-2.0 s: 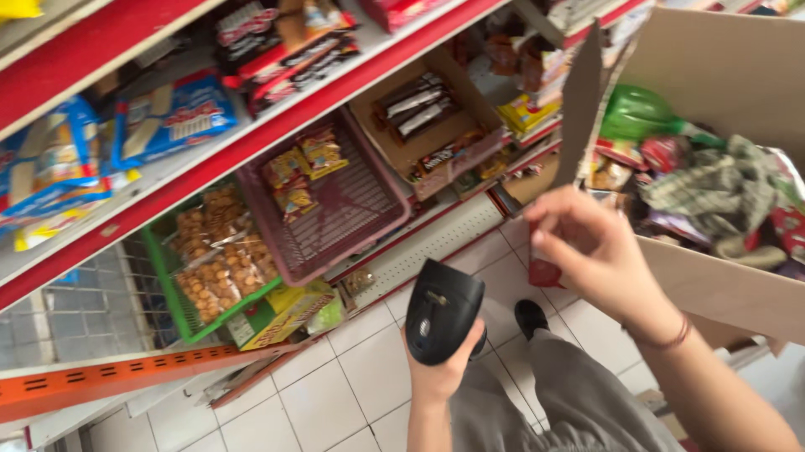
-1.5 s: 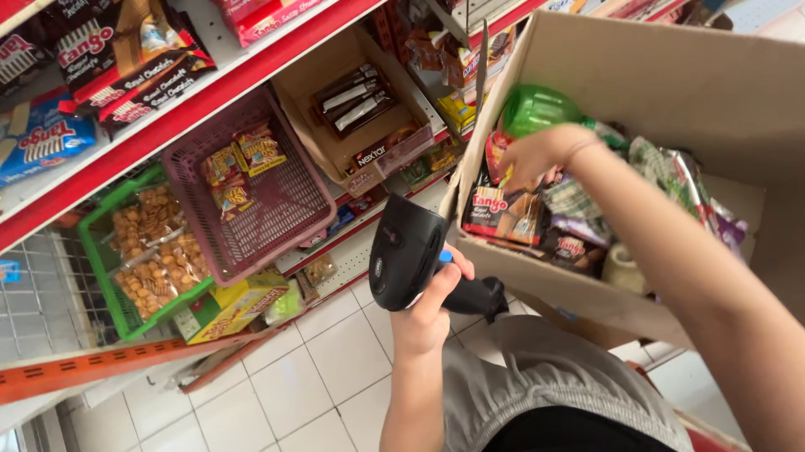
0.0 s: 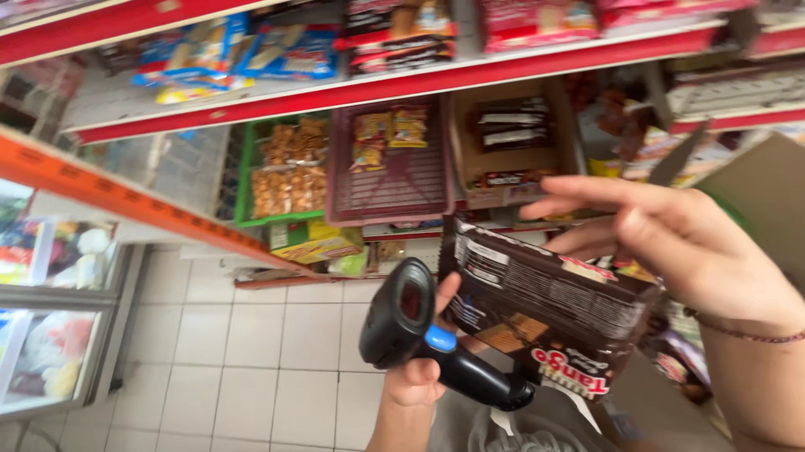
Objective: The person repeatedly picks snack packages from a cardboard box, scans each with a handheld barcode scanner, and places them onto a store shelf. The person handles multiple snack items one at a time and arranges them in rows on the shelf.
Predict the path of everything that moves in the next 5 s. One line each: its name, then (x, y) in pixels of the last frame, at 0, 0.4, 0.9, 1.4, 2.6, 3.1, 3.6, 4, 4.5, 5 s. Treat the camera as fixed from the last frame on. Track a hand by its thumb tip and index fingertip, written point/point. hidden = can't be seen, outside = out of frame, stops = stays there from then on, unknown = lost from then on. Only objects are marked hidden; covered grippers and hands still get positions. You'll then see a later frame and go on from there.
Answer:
black handheld barcode scanner: (405, 318) (226, 369) (175, 366) (202, 342) (237, 343) (225, 273) (307, 153) (322, 124) (329, 122) (296, 138)
Tango Royal Chocolate wafer pack: (547, 308) (278, 270) (209, 255) (264, 211) (276, 247) (316, 178) (384, 45) (383, 40) (383, 51) outside
left hand: (436, 371)/(452, 281) (267, 384)/(249, 309) (204, 373)/(170, 310) (221, 350)/(192, 327) (267, 362)/(265, 297) (261, 286)/(228, 214) (334, 164)/(316, 111) (351, 136)/(337, 98) (354, 136)/(339, 92) (324, 150)/(303, 113)
right hand: (614, 228)/(555, 188) (310, 268)/(292, 215) (233, 229)/(220, 208) (271, 226)/(266, 201) (289, 265)/(251, 264) (351, 218)/(377, 147) (417, 81)/(457, 23) (413, 59)/outside (417, 45)/(425, 23) (413, 57)/(421, 23)

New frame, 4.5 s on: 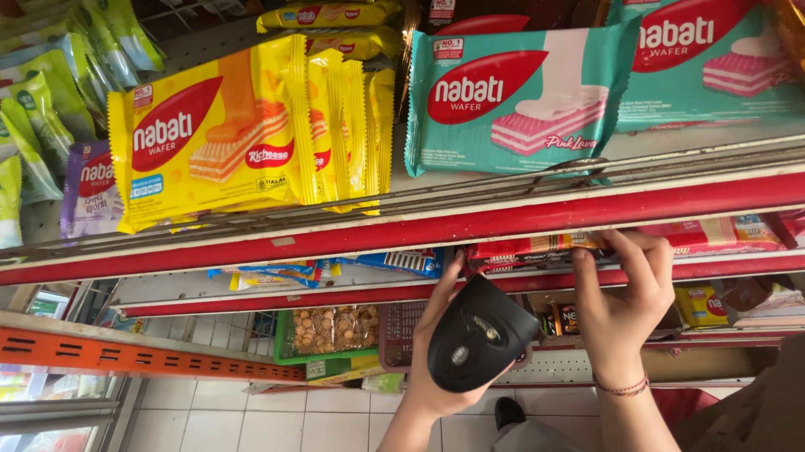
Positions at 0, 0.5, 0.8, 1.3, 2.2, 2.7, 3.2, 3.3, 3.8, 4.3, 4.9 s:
black handheld barcode scanner: (479, 335) (442, 356) (422, 413) outside outside outside outside outside outside outside outside
Tango Royal Chocolate wafer pack: (535, 246) (527, 161) stops
left hand: (512, 357)/(494, 302) (481, 380)/(450, 324) (457, 441)/(437, 409) outside outside outside outside outside outside outside outside
right hand: (580, 249)/(601, 236) (589, 275)/(615, 253) (546, 343)/(556, 325) outside outside outside outside outside outside outside outside

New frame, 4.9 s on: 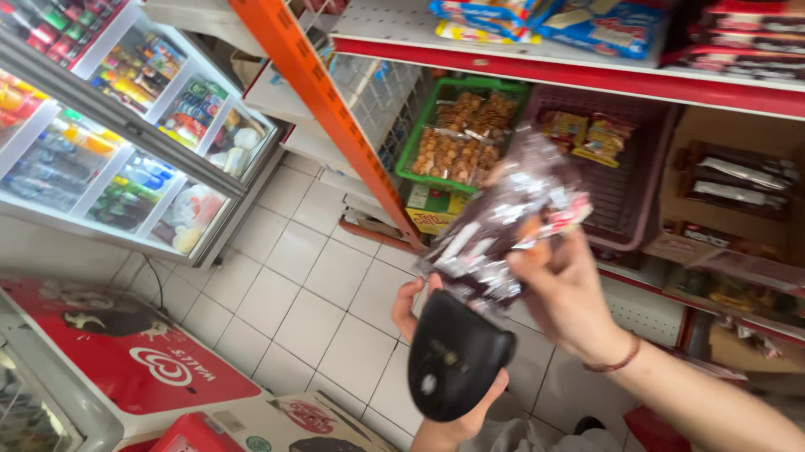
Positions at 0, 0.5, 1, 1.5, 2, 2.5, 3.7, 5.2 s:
black handheld barcode scanner: (455, 357) (468, 293) (438, 288) (452, 278) (520, 241) (635, 139) (681, 100) (623, 330)
Tango Royal Chocolate wafer pack: (509, 223) (589, 181) (548, 200) (545, 220) (653, 194) (802, 56) (793, 51) hidden
left hand: (505, 372)/(433, 287) (471, 312)/(464, 278) (473, 314)/(469, 264) (478, 311)/(480, 254) (553, 275)/(543, 201) (682, 170)/(667, 84) (718, 132)/(709, 43) (661, 379)/(669, 358)
right hand: (514, 262)/(532, 203) (569, 201)/(608, 158) (556, 214)/(558, 201) (584, 223)/(612, 207) (693, 237)/(730, 208) outside outside outside

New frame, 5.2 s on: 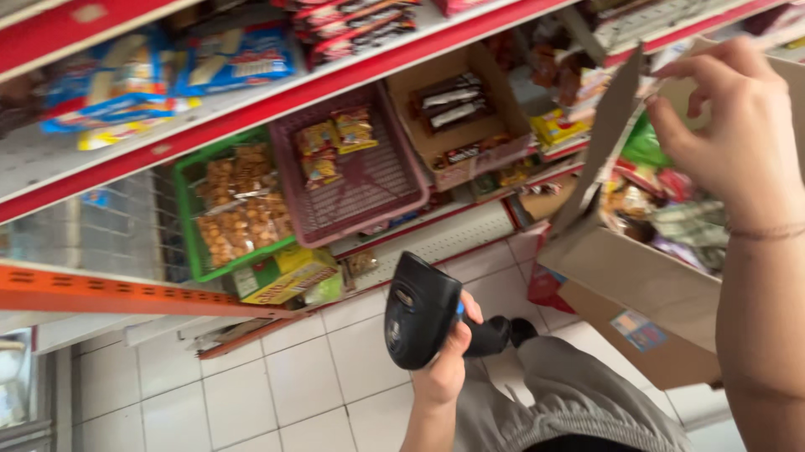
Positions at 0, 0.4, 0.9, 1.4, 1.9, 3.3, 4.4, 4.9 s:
black handheld barcode scanner: (423, 311) (539, 251) (599, 226) (609, 222) (608, 238) (331, 422) (286, 429) (302, 377)
Tango Royal Chocolate wafer pack: hidden hidden (661, 215) (673, 208) (757, 139) (172, 303) (138, 370) (254, 274)
clear bag of round cookies: (629, 203) (606, 234) (619, 210) (635, 191) stops
left hand: (466, 326)/(463, 300) (586, 267)/(572, 248) (646, 237)/(632, 231) (654, 233)/(644, 233) (656, 250)/(632, 233) (364, 412)/(318, 400) (332, 440)/(278, 357) (346, 381)/(290, 321)
right hand: (652, 113)/(660, 88) (597, 215)/(591, 198) (571, 247)/(558, 218) (590, 256)/(595, 247) (658, 185)/(636, 175) (300, 282)/(261, 216) (332, 300)/(312, 310) (408, 210)/(378, 194)

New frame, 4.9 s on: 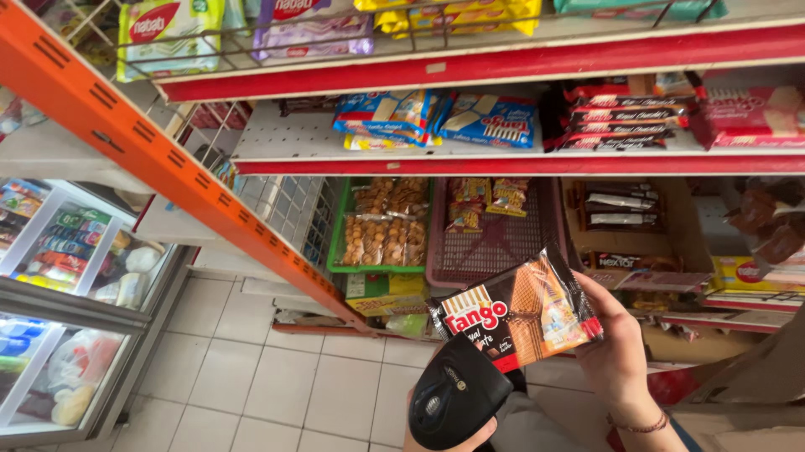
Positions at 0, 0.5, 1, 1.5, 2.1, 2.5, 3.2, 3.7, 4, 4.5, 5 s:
black handheld barcode scanner: (457, 394) (545, 276) (603, 220) (609, 186) (610, 169) (577, 172) (490, 334) (520, 397) (616, 392) outside outside
Tango Royal Chocolate wafer pack: (518, 314) (624, 183) (675, 120) (654, 111) (627, 128) (627, 125) (617, 72) stops
left hand: (494, 420)/(463, 343) (586, 299)/(543, 227) (630, 243)/(625, 186) (624, 205)/(620, 149) (621, 196)/(586, 107) (606, 196)/(597, 159) (523, 353)/(505, 329) (557, 423)/(544, 411) (658, 430)/(649, 412) outside outside
right hand: (610, 309)/(577, 278) (663, 220)/(672, 206) (704, 184)/(718, 153) (694, 140)/(723, 120) (669, 131)/(708, 129) (663, 142)/(697, 138) (578, 273)/(589, 266) (589, 352)/(602, 338) (774, 326)/(793, 309) outside outside/(717, 447)

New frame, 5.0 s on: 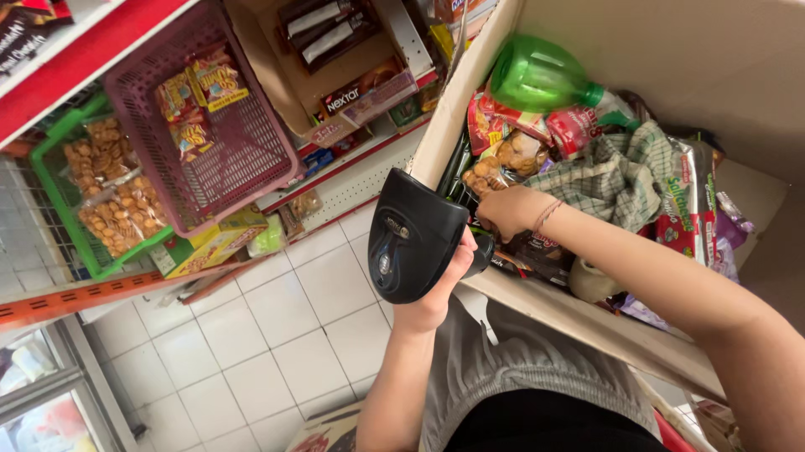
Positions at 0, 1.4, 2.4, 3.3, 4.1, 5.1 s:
black handheld barcode scanner: (415, 237) (372, 371) outside outside (95, 442) outside
Tango Royal Chocolate wafer pack: (509, 260) (453, 225) outside outside (48, 369) outside
left hand: (467, 247)/(466, 236) (441, 401)/(340, 284) outside outside/(91, 449) outside/(102, 415) (6, 286)/outside
right hand: (510, 241)/(494, 229) (527, 140)/(520, 124) outside (11, 442)/outside (83, 370)/(16, 364) outside

